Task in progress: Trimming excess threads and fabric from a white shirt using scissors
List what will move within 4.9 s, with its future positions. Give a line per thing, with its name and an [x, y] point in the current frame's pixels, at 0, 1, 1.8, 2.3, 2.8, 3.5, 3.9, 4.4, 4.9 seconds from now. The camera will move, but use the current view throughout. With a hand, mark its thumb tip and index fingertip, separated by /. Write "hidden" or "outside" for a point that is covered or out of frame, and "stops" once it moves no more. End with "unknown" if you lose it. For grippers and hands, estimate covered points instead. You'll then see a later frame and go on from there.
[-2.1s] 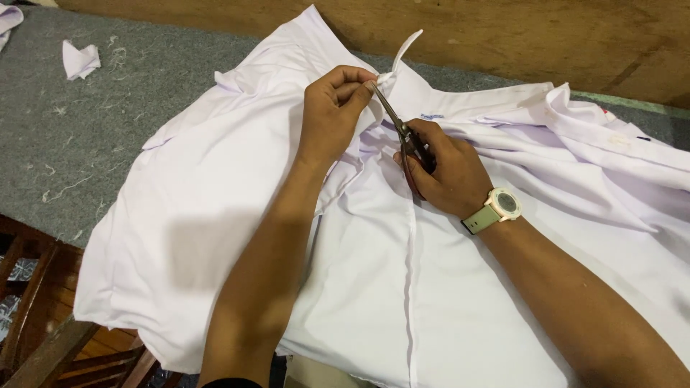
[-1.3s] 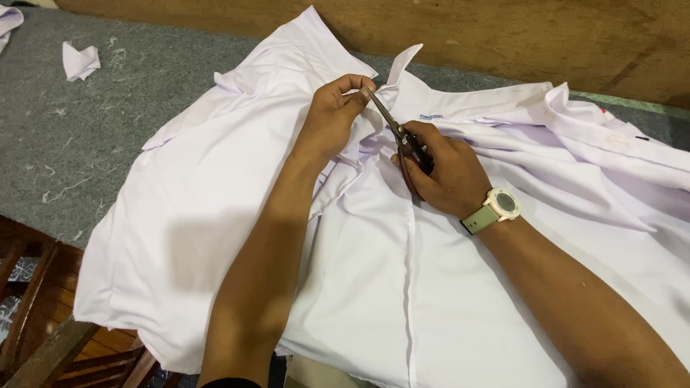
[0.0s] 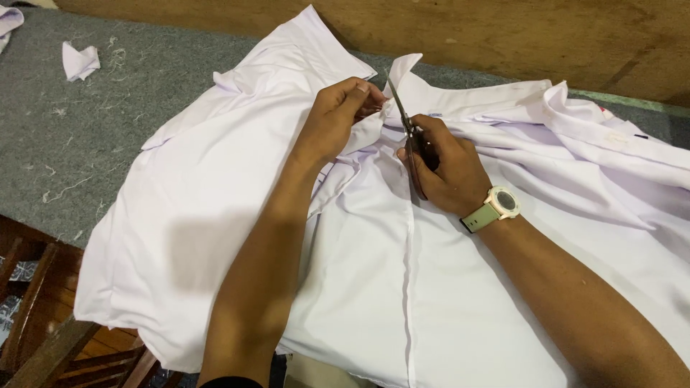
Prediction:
dark-handled metal scissors: [411, 134] [401, 152] [397, 153] [398, 152] [398, 151] [398, 150] [398, 149] stops
left hand: [366, 87]/[385, 95] [359, 96]/[366, 88] [361, 96]/[368, 96] [359, 97]/[366, 99] [364, 105]/[367, 93] [365, 98]/[368, 96] [365, 100]/[369, 101] stops
right hand: [410, 148]/[410, 120] [405, 161]/[388, 154] [400, 162]/[383, 157] [401, 161]/[383, 158] [400, 161]/[383, 156] [401, 158]/[384, 154] [401, 158]/[385, 152] [401, 156]/[383, 148] [399, 156]/[384, 146]

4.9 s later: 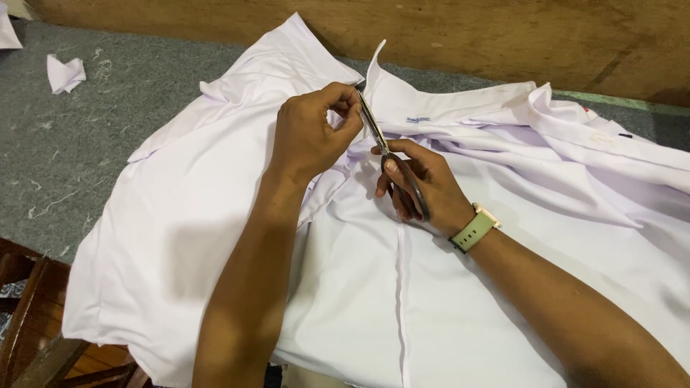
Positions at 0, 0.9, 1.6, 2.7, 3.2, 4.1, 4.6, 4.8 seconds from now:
dark-handled metal scissors: [385, 151] [387, 151] [388, 150] [403, 138] [408, 130] [418, 127] stops
left hand: [354, 109]/[355, 112] [362, 112]/[364, 113] [365, 113]/[366, 114] [309, 81]/[314, 90] [421, 347]/[415, 339] [346, 128]/[327, 104] [287, 107]/[282, 83] [316, 102]/[322, 64]
right hand: [387, 163]/[371, 153] [387, 163]/[373, 148] [386, 163]/[373, 146] [409, 145]/[389, 142] [415, 137]/[395, 136] [425, 132]/[402, 129] stops

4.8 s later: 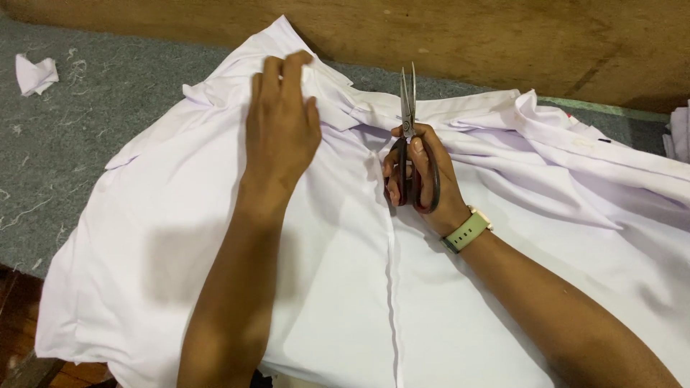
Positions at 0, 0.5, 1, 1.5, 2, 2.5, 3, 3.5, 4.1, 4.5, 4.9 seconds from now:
left hand: [305, 106]/[311, 68] [358, 158]/[362, 155] [358, 302]/[359, 251] [350, 298]/[355, 253] [343, 276]/[344, 273] [353, 295]/[354, 292] outside outside [286, 295]/[271, 302] [254, 349]/[235, 360] [290, 298]/[304, 280]

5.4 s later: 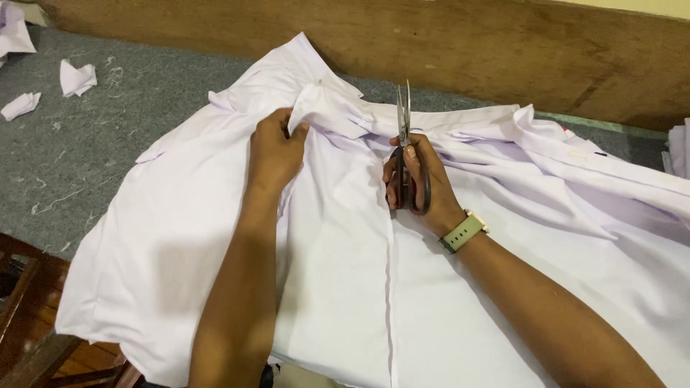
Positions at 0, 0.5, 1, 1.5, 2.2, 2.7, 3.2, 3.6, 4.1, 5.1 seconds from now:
dark-handled metal scissors: [404, 141] [401, 143] [401, 143] [404, 142] [421, 133] [428, 131] [474, 124] [464, 124] [462, 122] [457, 123]
left hand: [299, 126]/[293, 112] [297, 122]/[289, 110] [319, 140]/[324, 118] [319, 127]/[321, 125] [383, 52]/outside [354, 112]/[356, 80] [391, 134]/[388, 110] [390, 126]/[391, 123] [386, 78]/[395, 73] [383, 119]/[394, 90]
right hand: [408, 145]/[391, 142] [405, 149]/[389, 145] [404, 150]/[388, 146] [407, 149]/[390, 145] [428, 135]/[406, 136] [438, 130]/[412, 130] [480, 125]/[460, 118] [468, 124]/[450, 121] [465, 124]/[448, 121] [461, 123]/[444, 121]

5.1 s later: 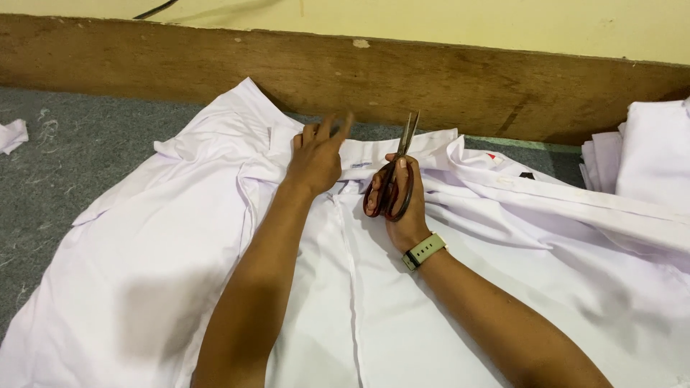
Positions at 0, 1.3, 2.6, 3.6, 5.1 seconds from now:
left hand: [333, 157]/[340, 129] [332, 159]/[350, 151] [325, 147]/[321, 122] [321, 124]/[324, 125] [327, 116]/[326, 110]

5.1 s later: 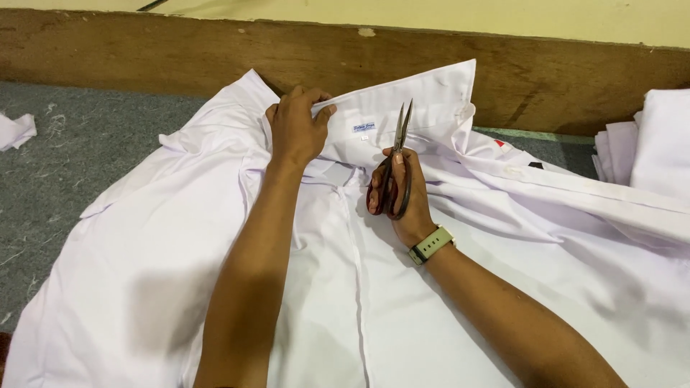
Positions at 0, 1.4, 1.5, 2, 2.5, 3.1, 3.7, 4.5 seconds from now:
dark-handled metal scissors: [397, 152] [389, 170] [378, 181] [358, 208] [385, 170] [688, 230] outside [392, 197]
white shirt with flag patch and crest: [415, 267] [416, 268] [416, 269] [417, 267] [419, 270] [416, 280] [405, 282] [381, 277]
left hand: [332, 108]/[331, 101] [320, 105]/[324, 95] [326, 108]/[328, 89] [421, 113]/[424, 103] [482, 127]/[444, 147] [412, 134]/[402, 141] [360, 139]/[361, 137] [343, 168]/[344, 155]
right hand: [398, 154]/[384, 152] [378, 189]/[376, 163] [368, 204]/[366, 173] [349, 238]/[351, 194] [375, 195]/[391, 156] [669, 251]/outside outside [399, 223]/[398, 185]

